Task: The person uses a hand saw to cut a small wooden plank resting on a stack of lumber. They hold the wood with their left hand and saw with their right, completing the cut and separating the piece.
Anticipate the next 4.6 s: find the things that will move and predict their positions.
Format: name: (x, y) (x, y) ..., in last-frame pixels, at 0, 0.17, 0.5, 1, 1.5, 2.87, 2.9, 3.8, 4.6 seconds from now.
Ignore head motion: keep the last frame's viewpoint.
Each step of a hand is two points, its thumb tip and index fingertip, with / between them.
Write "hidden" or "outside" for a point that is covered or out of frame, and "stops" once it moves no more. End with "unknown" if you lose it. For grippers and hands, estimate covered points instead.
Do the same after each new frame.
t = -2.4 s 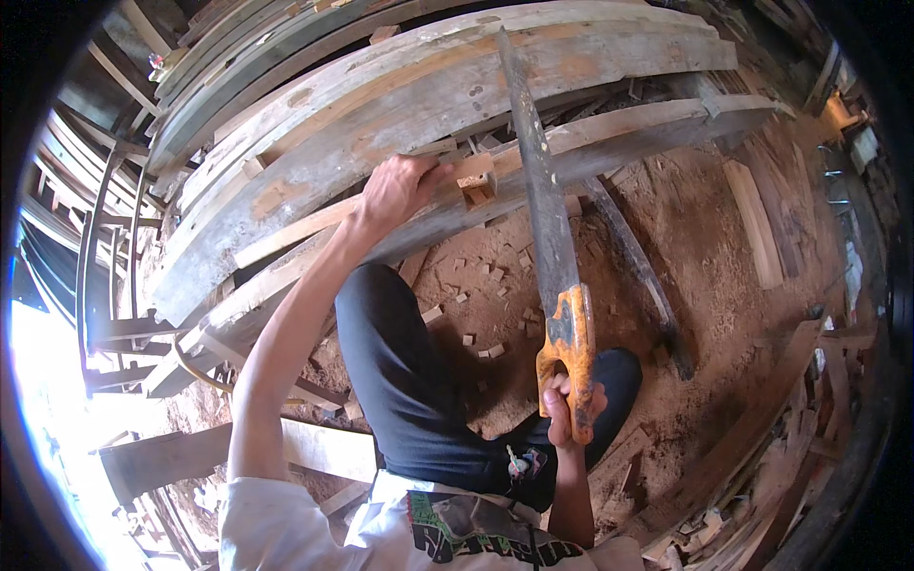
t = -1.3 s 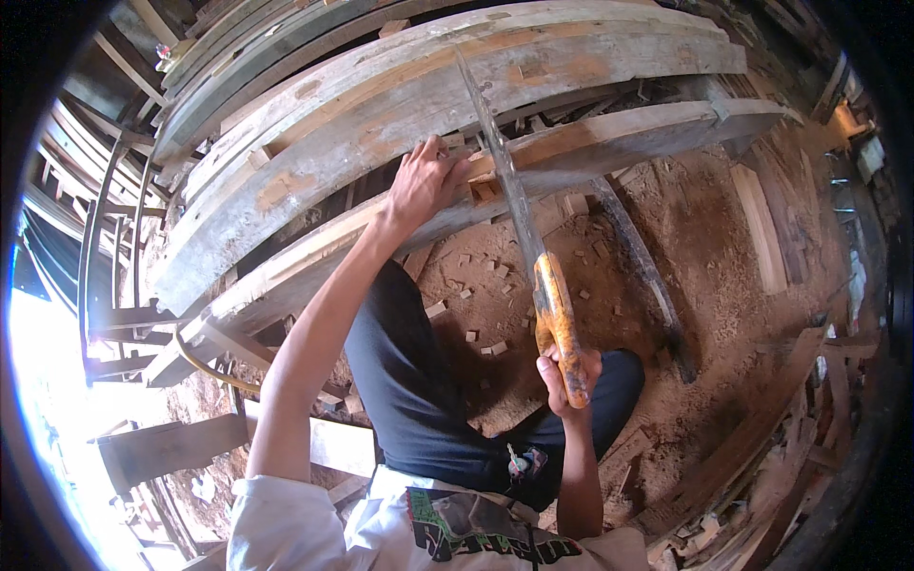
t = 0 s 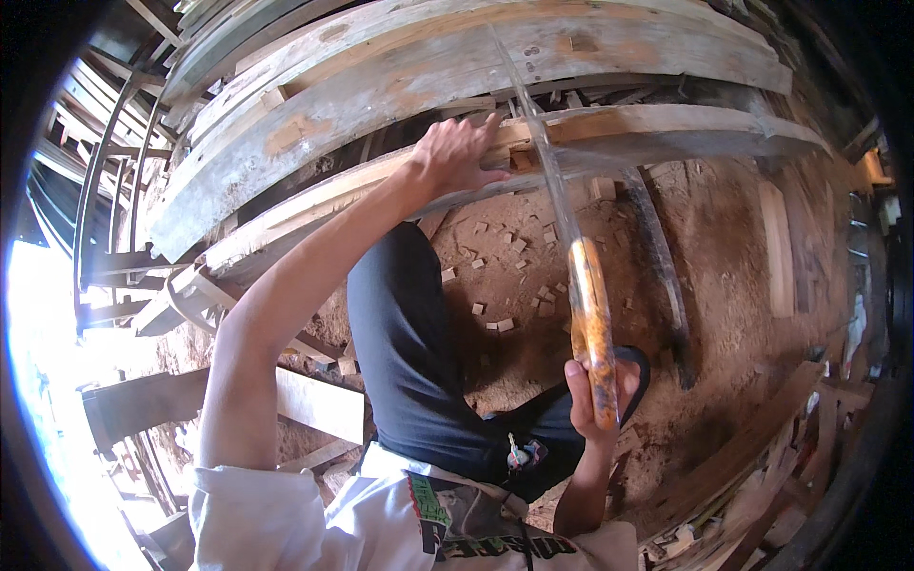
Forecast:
hand saw with orange handle: (567, 228) (570, 230) (567, 242) (573, 247) (575, 262) (568, 228) (566, 225) (564, 244) (566, 226)
left hand: (508, 180)/(488, 113) (510, 151)/(493, 116) (507, 140)/(499, 116) (508, 144)/(499, 119) (505, 139)/(494, 115) (505, 145)/(495, 122) (505, 145)/(495, 122) (506, 141)/(497, 123) (513, 144)/(502, 120)
right hand: (585, 355)/(590, 376) (579, 359)/(585, 380) (567, 370)/(579, 369) (576, 394)/(584, 384) (574, 407)/(578, 406) (570, 362)/(581, 372) (569, 359)/(582, 372) (560, 368)/(567, 381) (556, 366)/(560, 368)

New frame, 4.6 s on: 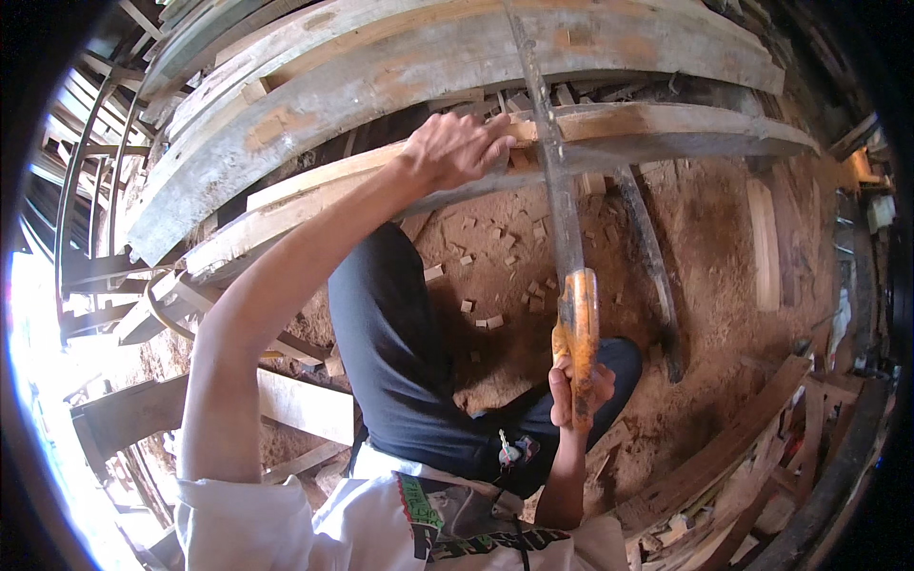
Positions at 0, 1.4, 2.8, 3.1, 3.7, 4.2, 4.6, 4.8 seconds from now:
hand saw with orange handle: (566, 228) (551, 143) (551, 166) (552, 195) (557, 202) (548, 204) (550, 231) (551, 229)
right hand: (556, 371)/(559, 372) (541, 261)/(546, 273) (528, 279)/(534, 282) (532, 308)/(538, 315) (533, 328)/(536, 333) (524, 323)/(530, 328) (530, 357)/(535, 362) (535, 366)/(541, 370)

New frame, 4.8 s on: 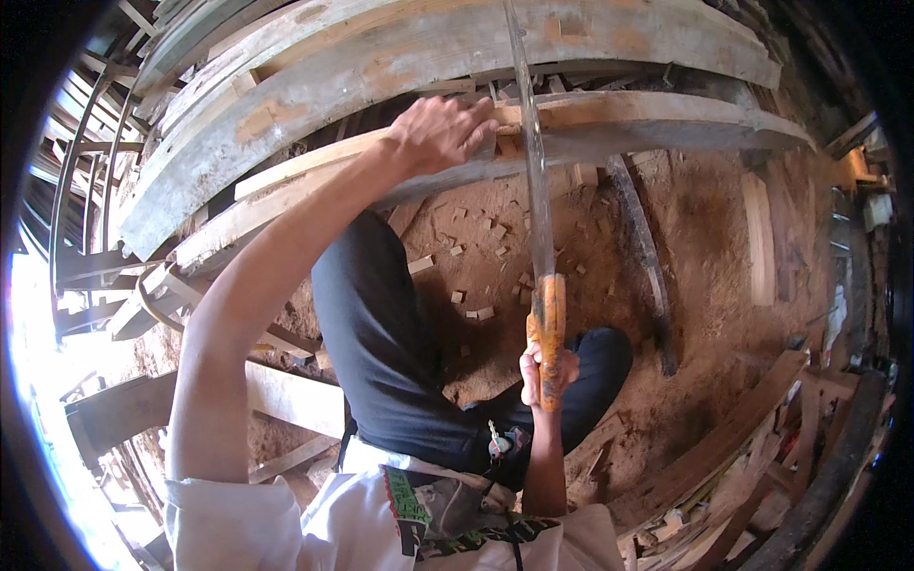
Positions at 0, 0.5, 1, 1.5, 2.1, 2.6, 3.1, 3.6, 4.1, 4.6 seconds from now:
hand saw with orange handle: (540, 217) (535, 261) (546, 171) (540, 156) (539, 147) (536, 161) (543, 192) (551, 160) (541, 155) (532, 181)
right hand: (524, 357)/(530, 361) (520, 405)/(523, 408) (526, 305)/(531, 306) (526, 279)/(533, 283) (527, 269)/(534, 276) (524, 279)/(532, 285) (524, 324)/(527, 329) (528, 286)/(534, 293) (524, 274)/(532, 283) (506, 296)/(515, 306)

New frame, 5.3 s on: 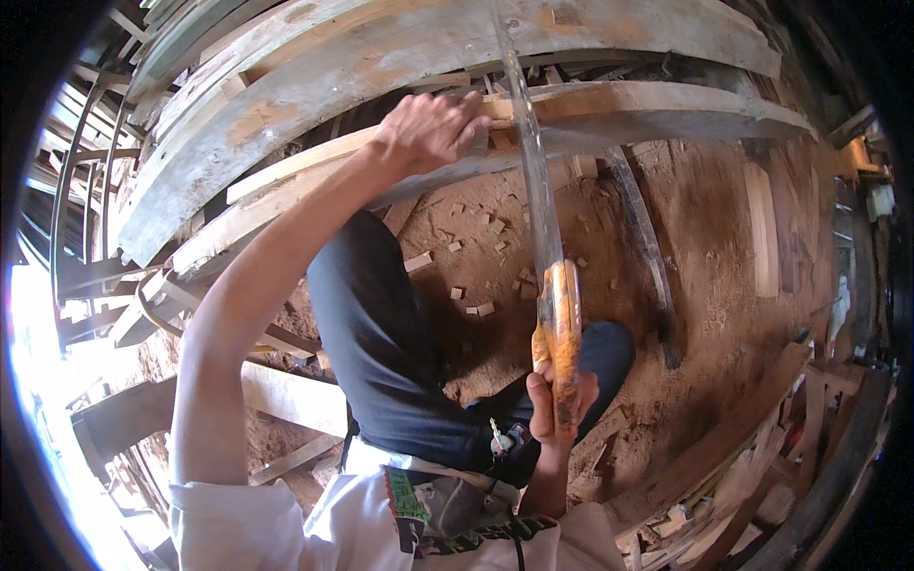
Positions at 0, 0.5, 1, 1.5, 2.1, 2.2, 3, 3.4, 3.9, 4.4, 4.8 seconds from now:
hand saw with orange handle: (544, 226) (535, 270) (565, 253) (569, 246) (555, 197) (568, 232) (559, 239) (518, 243) (584, 262) (568, 229) (562, 230)
left hand: (485, 124)/(469, 101) (483, 123)/(466, 97) (485, 120)/(470, 98) (486, 119)/(474, 93) (485, 121)/(470, 102) (487, 124)/(478, 98) (485, 120)/(474, 94) (453, 120)/(452, 89) (470, 141)/(455, 91) (481, 166)/(459, 91) (501, 162)/(460, 101)
right hand: (534, 376)/(539, 377) (526, 428)/(534, 431) (563, 426)/(558, 426) (558, 415)/(566, 411) (553, 369)/(566, 358) (573, 395)/(584, 388) (557, 388)/(557, 386) (497, 416)/(516, 403) (571, 421)/(575, 427) (557, 370)/(567, 386) (560, 400)/(571, 401)

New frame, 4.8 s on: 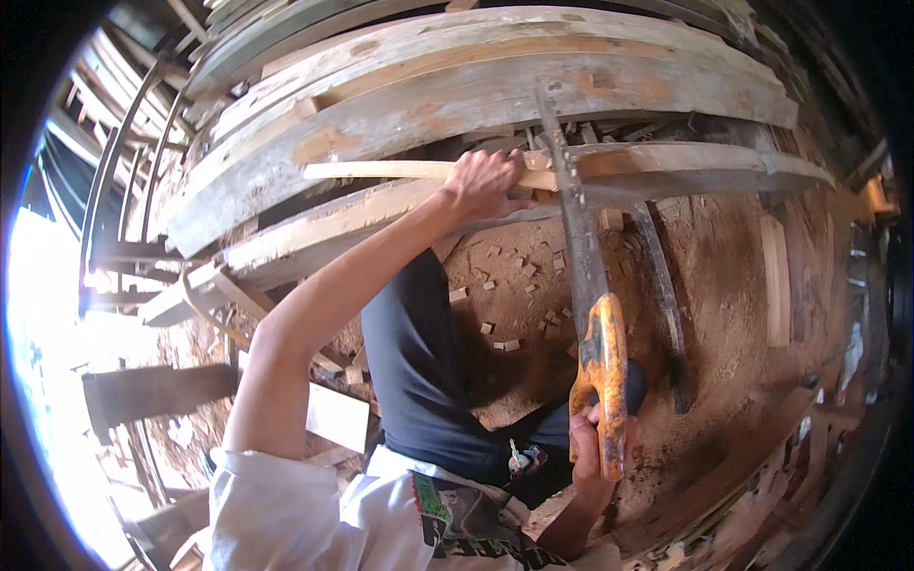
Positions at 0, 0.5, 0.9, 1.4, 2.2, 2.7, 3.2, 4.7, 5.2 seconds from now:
hand saw with orange handle: (587, 271) (588, 267) (595, 273) (581, 274) (599, 250) (591, 272) (595, 255) (593, 310) (617, 294)
left hand: (539, 211)/(508, 154) (535, 174)/(517, 165) (530, 175)/(518, 160) (529, 175)/(516, 152) (533, 172)/(518, 158) (535, 174)/(520, 157) (530, 175)/(517, 157) (526, 181)/(506, 149) (443, 182)/(439, 167)
right hand: (575, 418)/(586, 417) (584, 421)/(599, 415) (581, 417)/(597, 412) (569, 415)/(573, 408) (598, 391)/(611, 385) (580, 405)/(597, 395) (573, 388)/(588, 380) (564, 457)/(576, 449) (586, 452)/(600, 454)

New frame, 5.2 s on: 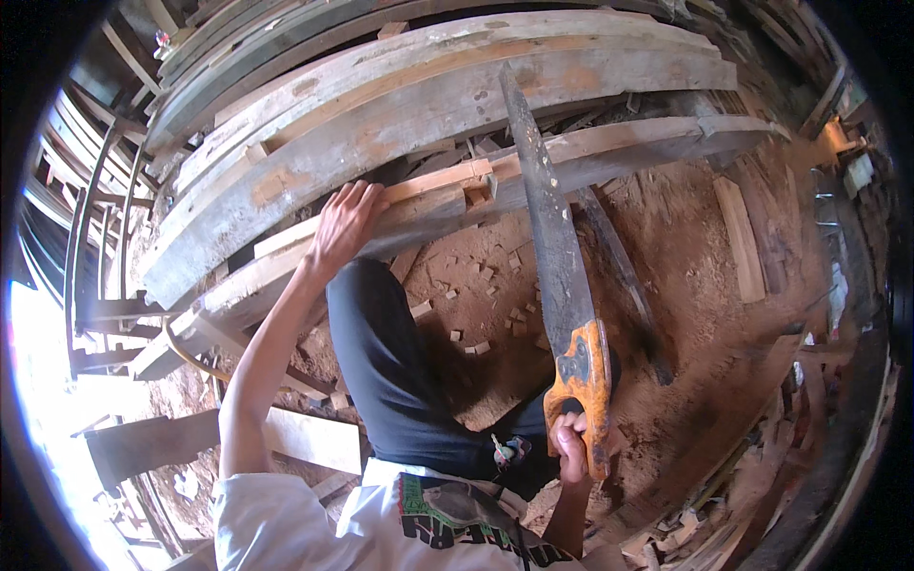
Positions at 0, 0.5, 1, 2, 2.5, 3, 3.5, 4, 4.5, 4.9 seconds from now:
hand saw with orange handle: (563, 278) (586, 279) (607, 163) (563, 129) (574, 134) stops
thin light wooden plank: (371, 201) (361, 201) (363, 218) (370, 268) (406, 325) (408, 338) (388, 324) (381, 188) (400, 197) (398, 200)
left hand: (384, 204)/(379, 191) (360, 203)/(363, 201) (359, 220)/(363, 209) (375, 268)/(377, 266) (417, 317)/(409, 331) (420, 323)/(413, 346) (397, 311)/(388, 340) (409, 191)/(399, 173) (437, 198)/(431, 182) (434, 200)/(429, 182)
right hand: (560, 432)/(575, 432) (561, 413)/(571, 417) (585, 253)/(594, 245) (618, 233)/(629, 191) (545, 285)/(538, 311) (533, 294)/(528, 324) (560, 298)/(567, 286) (508, 356)/(507, 353) (497, 364)/(501, 355) (543, 337)/(546, 337)

